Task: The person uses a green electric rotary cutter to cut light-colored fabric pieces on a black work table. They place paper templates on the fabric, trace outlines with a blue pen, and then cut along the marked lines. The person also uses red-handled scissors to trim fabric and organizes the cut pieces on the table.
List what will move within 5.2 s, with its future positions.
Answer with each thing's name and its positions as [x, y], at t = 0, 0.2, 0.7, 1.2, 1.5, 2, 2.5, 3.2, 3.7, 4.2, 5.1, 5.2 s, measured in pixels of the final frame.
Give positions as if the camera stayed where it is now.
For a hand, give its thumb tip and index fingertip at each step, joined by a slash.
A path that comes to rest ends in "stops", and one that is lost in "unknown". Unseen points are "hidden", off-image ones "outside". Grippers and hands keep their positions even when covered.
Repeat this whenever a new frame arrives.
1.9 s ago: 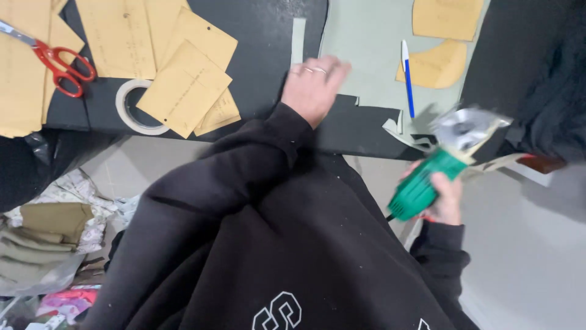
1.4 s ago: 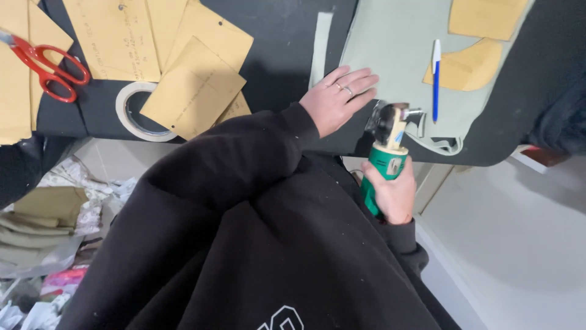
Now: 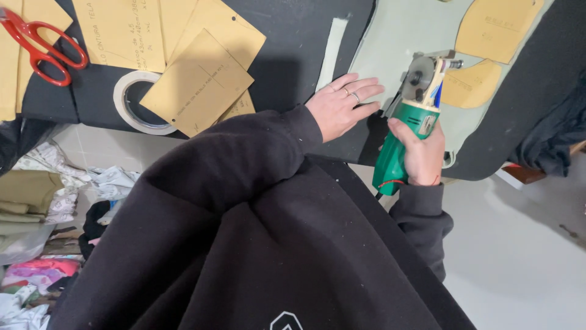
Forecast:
green electric rotary cutter: [410, 124] [420, 108] [434, 82] [483, 59] [501, 22] outside outside [537, 77] hidden hidden [520, 116] [520, 116]
blue and white pen: [439, 94] [439, 94] [439, 94] [439, 94] [439, 94] [439, 94] [439, 94] [439, 94] [462, 53] [485, 11] [533, 156] [528, 159]
large pale green fabric sheet: [412, 41] [412, 41] [412, 41] [412, 41] [412, 41] [412, 41] [412, 41] [412, 41] [412, 41] [412, 41] [445, 40] [435, 42]
small pale green fabric piece: hidden hidden hidden [402, 44] [402, 44] [402, 44] [394, 50] [327, 66] outside outside hidden hidden
left hand: [359, 116]/[377, 104] [358, 117]/[376, 104] [366, 111]/[378, 93] [370, 105]/[381, 96] [372, 99]/[384, 92] [374, 97]/[387, 90] [373, 98]/[387, 91] [316, 53]/[303, 11] outside outside [428, 101]/[416, 79] [425, 105]/[409, 90]
right hand: [395, 121]/[405, 113] [400, 109]/[411, 102] [416, 78]/[424, 72] [475, 89]/[482, 56] [506, 60]/[511, 11] [488, 37]/outside [446, 38]/outside [497, 102]/[550, 103] unknown

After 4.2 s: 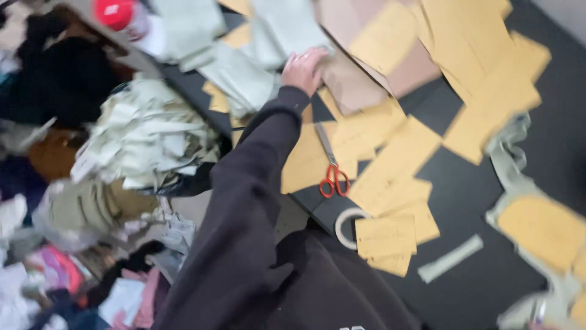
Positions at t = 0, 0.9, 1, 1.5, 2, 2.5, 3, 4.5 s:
blue and white pen: [539, 313] outside outside outside outside outside outside [572, 195]
large pale green fabric sheet: [554, 289] [509, 328] [501, 323] [489, 321] [504, 319] [525, 293] [515, 293] [546, 276]
left hand: [320, 72]/[326, 58] outside/[474, 323] outside/[464, 327] outside [469, 247]/[467, 238] [510, 212]/[513, 200] [487, 211]/[478, 204] [494, 266]/[513, 254]
right hand: [533, 313]/[536, 324] outside outside outside outside [515, 285]/[525, 288] [519, 284]/[530, 288] [527, 211]/[528, 210]

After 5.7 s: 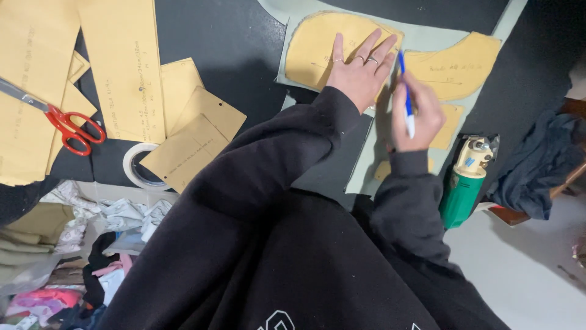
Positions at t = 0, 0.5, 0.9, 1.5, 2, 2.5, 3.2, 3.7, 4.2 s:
blue and white pen: [406, 93] [394, 121] [334, 83] [384, 107] [441, 124] [470, 127] [472, 128] [490, 110] [424, 66]
curved notched paper template: [451, 70] [451, 70] [451, 70] [451, 70] [451, 70] [451, 70] [492, 101] [516, 121] [516, 121]
left hand: [372, 86]/[390, 53] [324, 72]/[327, 59] [288, 74]/[295, 68] [277, 70]/[297, 68] [281, 77]/[293, 74] [413, 126]/[427, 108] [429, 102]/[441, 83] [422, 134]/[434, 108] [412, 132]/[412, 121]
right hand: [403, 86]/[405, 75] [382, 108]/[379, 96] [311, 86]/[307, 79] [359, 104]/[356, 100] [415, 112]/[412, 108] [471, 107]/[476, 100] [462, 114]/[476, 107] [472, 91]/[469, 82] [400, 89]/[399, 86]

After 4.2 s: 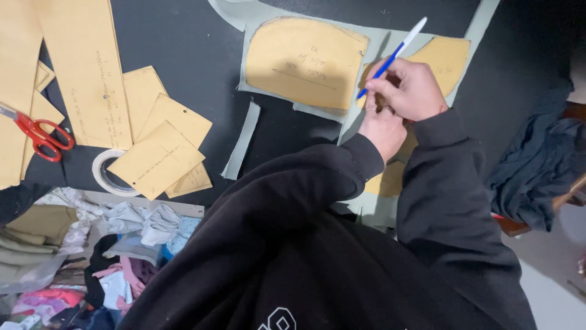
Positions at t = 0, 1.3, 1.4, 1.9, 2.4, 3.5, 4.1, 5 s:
green electric rotary cutter: [452, 177] [452, 177] [452, 177] [452, 177] [452, 177] [452, 177] [448, 199] [448, 211]
blue and white pen: [392, 58] [488, 99] [448, 114] [475, 114] [518, 106] outside [462, 147] [462, 147]
small squarish paper template: [394, 131] [394, 131] [394, 131] [394, 131] [394, 131] [394, 131] [416, 148] [288, 183]
small tapered paper template: [386, 181] [386, 181] [386, 181] [386, 181] [386, 181] [386, 181] [386, 181] [283, 154]
left hand: [396, 129]/[396, 118] [371, 85]/[375, 85] [374, 84]/[383, 88] [371, 95]/[382, 96] [424, 98]/[430, 89] [402, 113]/[412, 105] [394, 119]/[409, 98] [277, 165]/[265, 138]
right hand: [371, 83]/[371, 79] [441, 81]/[439, 81] [407, 104]/[403, 104] [422, 109]/[420, 104] [445, 108]/[444, 104] [510, 112]/[515, 115] [421, 202]/[459, 196] [429, 192]/[469, 183]

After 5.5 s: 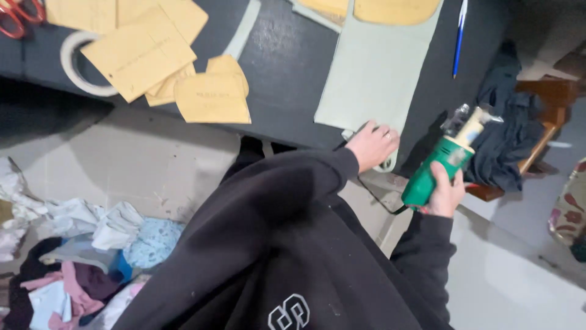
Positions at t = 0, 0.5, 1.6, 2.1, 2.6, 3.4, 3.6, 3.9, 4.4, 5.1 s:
green electric rotary cutter: [449, 158] [479, 134] [455, 59] [464, 64] [467, 90] [450, 77] [445, 74] [438, 70] [425, 69] [413, 63]
large pale green fabric sheet: [371, 64] [318, 62] [375, 48] stops
large rounded paper template: [325, 9] [325, 9] [325, 9] outside hidden hidden hidden hidden hidden hidden
curved notched paper template: [396, 10] [396, 10] outside outside hidden hidden hidden hidden hidden hidden
left hand: [387, 149]/[394, 138] [310, 145]/[301, 138] outside outside [306, 11]/outside [383, 106]/[403, 86] [385, 107]/[403, 90] [387, 107]/[403, 92] stops
right hand: [430, 164]/[442, 157] [461, 150]/[458, 134] [438, 90]/[437, 76] [453, 94]/[454, 81] [465, 125]/[465, 99] [465, 107]/[458, 78] [460, 106]/[453, 74] [454, 102]/[448, 71] [441, 98]/[437, 67] [427, 94]/[425, 67]

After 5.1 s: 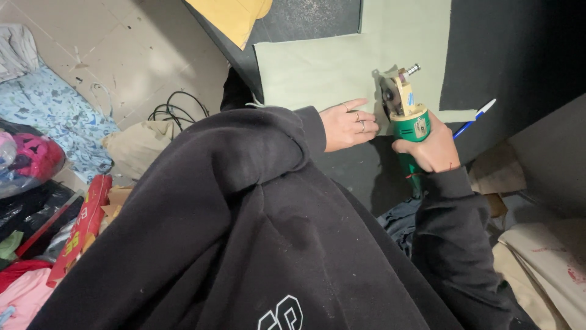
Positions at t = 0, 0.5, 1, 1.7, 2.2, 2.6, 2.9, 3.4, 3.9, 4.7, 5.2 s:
green electric rotary cutter: [408, 121] [408, 114] [405, 105] [405, 88] [400, 87] [393, 185] [403, 176] [397, 175] [348, 170] [325, 147] [327, 134]
large pale green fabric sheet: [368, 64] [368, 64] [368, 64] [368, 64] [368, 64] [346, 61] [339, 49] [335, 37] [322, 42] [300, 31] [290, 28]
left hand: [356, 138]/[373, 133] [358, 140]/[373, 136] [355, 139]/[372, 136] [355, 141]/[371, 137] [348, 137]/[365, 131] [334, 140]/[344, 132] [375, 123]/[389, 112] [368, 109]/[373, 111] [342, 113]/[341, 115] [333, 104]/[357, 102] [331, 105]/[350, 104]
right hand: [396, 146]/[406, 120] [394, 139]/[405, 115] [389, 131]/[403, 108] [389, 113]/[400, 93] [390, 112]/[400, 89] [380, 203]/[387, 182] [388, 188]/[393, 178] [381, 186]/[389, 175] [334, 171]/[341, 166] [324, 134]/[322, 136] [340, 126]/[323, 124]

